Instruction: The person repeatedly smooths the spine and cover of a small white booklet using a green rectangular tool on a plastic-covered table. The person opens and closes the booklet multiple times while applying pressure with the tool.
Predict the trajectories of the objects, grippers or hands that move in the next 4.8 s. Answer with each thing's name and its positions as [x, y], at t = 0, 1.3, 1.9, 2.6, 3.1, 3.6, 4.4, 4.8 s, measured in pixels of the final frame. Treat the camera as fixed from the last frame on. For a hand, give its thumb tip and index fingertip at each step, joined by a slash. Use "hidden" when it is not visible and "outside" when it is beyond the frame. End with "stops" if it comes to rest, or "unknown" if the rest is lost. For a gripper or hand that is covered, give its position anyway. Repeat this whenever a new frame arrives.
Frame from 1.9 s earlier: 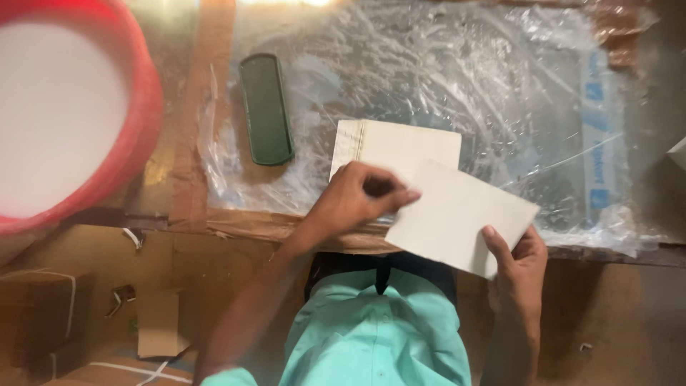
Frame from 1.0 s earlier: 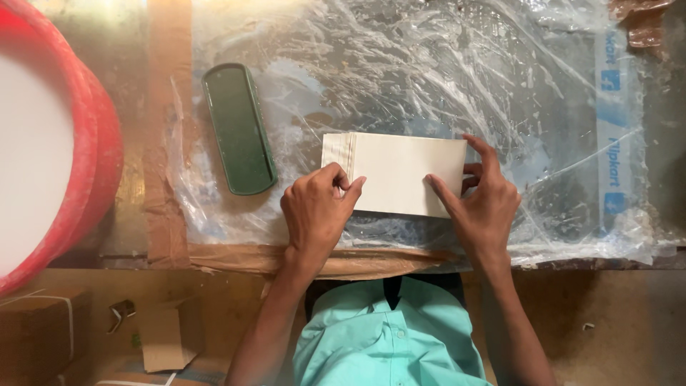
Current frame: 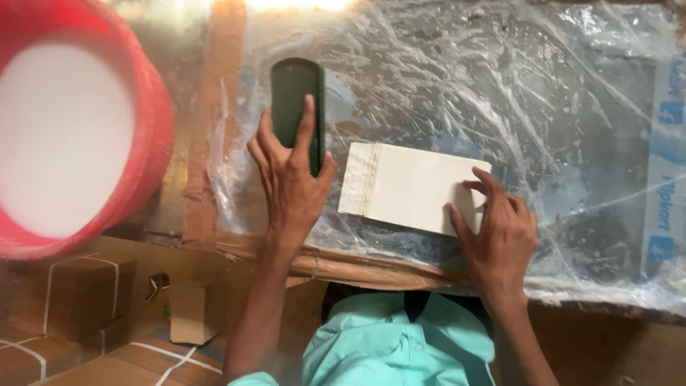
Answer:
green rectangular tool: [297, 114] [589, 198] [300, 133] [298, 148] [298, 148] [298, 148] [280, 119] [318, 115]
small white booklet: [414, 189] [414, 189] [414, 189] [414, 189] [434, 201] [429, 189] [431, 183] [431, 183]
left hand: [328, 156]/[311, 101] [559, 237]/[572, 172] [341, 173]/[317, 142] [458, 228]/[459, 209] [380, 222]/[381, 199] [330, 217]/[331, 196] [308, 153]/[284, 109] [348, 166]/[329, 113]
right hand: [449, 210]/[480, 172] [391, 261]/[410, 195] [480, 236]/[513, 205] [507, 215]/[518, 219] [426, 205]/[432, 199] [413, 205]/[447, 200] [452, 207]/[474, 166] [465, 212]/[493, 167]

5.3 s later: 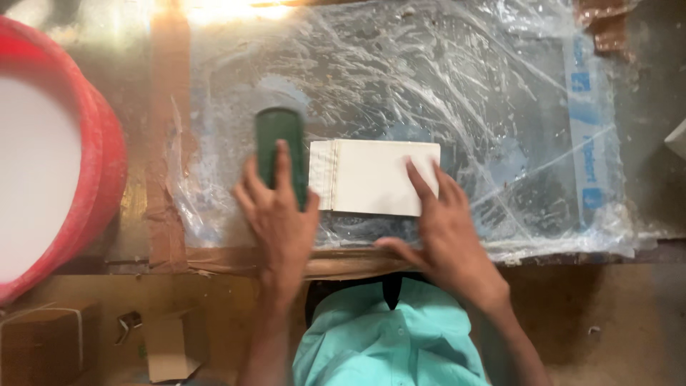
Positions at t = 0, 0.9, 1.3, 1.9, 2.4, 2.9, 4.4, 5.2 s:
green rectangular tool: [281, 159] [254, 129] [221, 146] [221, 146] [221, 146] [221, 146] [221, 146] [400, 167]
small white booklet: [374, 177] [374, 177] [374, 177] [385, 191] [379, 184] [377, 190] [357, 179] [357, 179]
white paper sheet: hidden hidden hidden hidden hidden [383, 189] [247, 8] hidden
left hand: [322, 190]/[293, 142] [295, 163]/[249, 126] [361, 201]/[348, 173] [394, 223]/[394, 208] [387, 217]/[385, 201] [318, 223]/[328, 199] [260, 221]/[249, 199] [401, 220]/[398, 166]
right hand: [374, 240]/[400, 167] [422, 210]/[458, 176] [422, 210]/[455, 178] [436, 208]/[458, 182] [459, 204]/[445, 168] [388, 197]/[380, 173] [381, 157]/[382, 102] [419, 206]/[448, 172]

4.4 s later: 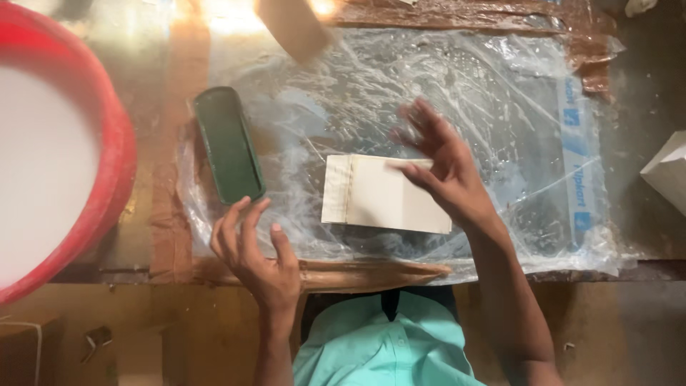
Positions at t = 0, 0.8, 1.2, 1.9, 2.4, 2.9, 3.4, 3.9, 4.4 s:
green rectangular tool: [229, 146] [418, 189] [398, 168] [371, 148] [261, 164] [261, 164] [261, 164] [297, 142] [384, 189]
small white booklet: [387, 193] [387, 193] [387, 193] [387, 193] [405, 216] [398, 211] [401, 206] stops
white paper sheet: hidden hidden hidden hidden [420, 216] [396, 210] outside outside hidden
left hand: [278, 232]/[269, 209] [412, 238]/[416, 187] [413, 250]/[391, 201] [377, 207]/[364, 162] [350, 244]/[365, 236] [282, 263]/[301, 242] [277, 228]/[289, 219] [312, 182]/[299, 142] [386, 229]/[388, 184]
right hand: [407, 178]/[407, 126] [428, 226]/[459, 196] [365, 277]/[386, 221] [446, 249]/[476, 213] [448, 265]/[460, 236] [396, 221]/[425, 197] [406, 215]/[393, 168] [430, 226]/[452, 193] [433, 230]/[463, 208]

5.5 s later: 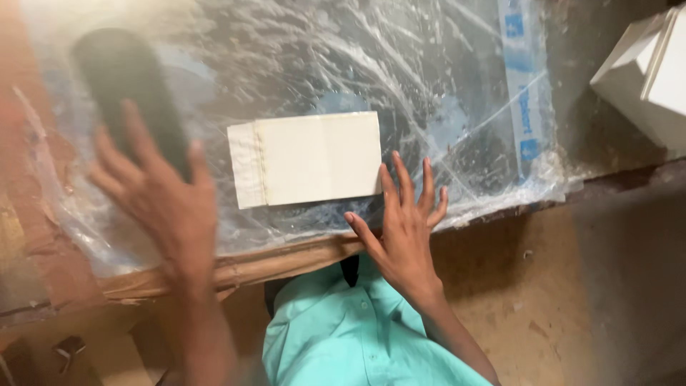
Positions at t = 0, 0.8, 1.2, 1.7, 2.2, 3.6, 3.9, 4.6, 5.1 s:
green rectangular tool: [134, 105] [112, 119] stops
small white booklet: [305, 159] [305, 159] [305, 159] [305, 159] [305, 159] [283, 134] [291, 153] [301, 136] [302, 140]
white paper sheet: hidden hidden hidden hidden hidden hidden hidden [342, 128] [335, 72]
left hand: [209, 151]/[138, 111] [276, 213]/[288, 193] [221, 147]/[235, 106] [249, 65]/outside outside unknown
right hand: [351, 215]/[385, 168] [365, 206]/[395, 161] [352, 207]/[389, 154] [345, 197]/[383, 148] [343, 189]/[369, 147] [287, 158]/[266, 134] [306, 178]/[310, 136] [319, 153]/[353, 117] [379, 85]/[370, 96]

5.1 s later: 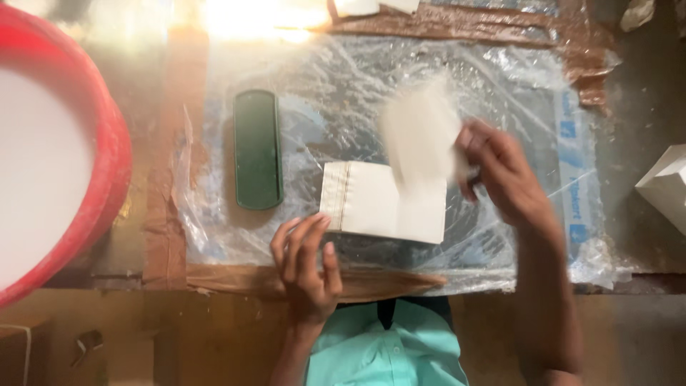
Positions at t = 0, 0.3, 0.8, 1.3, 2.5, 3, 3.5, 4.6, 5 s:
green rectangular tool: [258, 149] [258, 149] [247, 119] [256, 133] hidden hidden hidden [331, 180] [431, 189]
left hand: [327, 237]/[324, 214] [298, 216]/[287, 193] [279, 156]/[213, 116] [280, 170]/[249, 130] [372, 173]/[349, 139] unknown
right hand: [460, 149]/[445, 157] [397, 183]/[395, 147] [418, 213]/[427, 180] [418, 211]/[427, 178] [520, 330]/[532, 300] [490, 296]/[528, 290] [510, 316]/[517, 284] [407, 218]/[438, 188] [447, 212]/[398, 163]

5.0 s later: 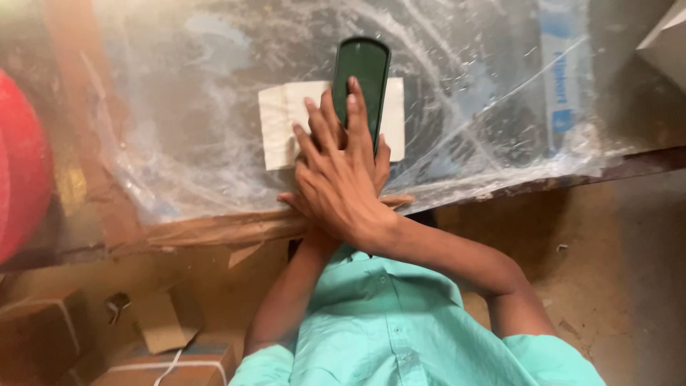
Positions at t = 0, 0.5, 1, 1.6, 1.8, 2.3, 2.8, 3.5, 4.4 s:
green rectangular tool: [361, 96] [280, 56] [167, 109] [167, 109] [167, 109] [167, 109] [167, 109] [187, 86] [398, 92]
small white booklet: [316, 120] [316, 120] [316, 120] [330, 129] [326, 129] [323, 122] [329, 125] stops
white paper sheet: hidden hidden hidden hidden hidden [363, 105] [384, 154] hidden hidden
left hand: [381, 134]/[356, 79] [306, 127]/[266, 74] [306, 172]/[314, 164] [228, 197]/[235, 166] [230, 202]/[232, 168] [304, 181]/[296, 135] [261, 170]/[252, 138] [233, 128]/[192, 75] [415, 149]/[410, 96]
right hand: [402, 128]/[340, 80] [368, 182]/[404, 123] [384, 186]/[403, 149] [340, 159]/[323, 132] [359, 139]/[360, 110] [342, 160]/[343, 121] [386, 111]/[389, 105] [385, 153]/[390, 102] [302, 191]/[299, 151]

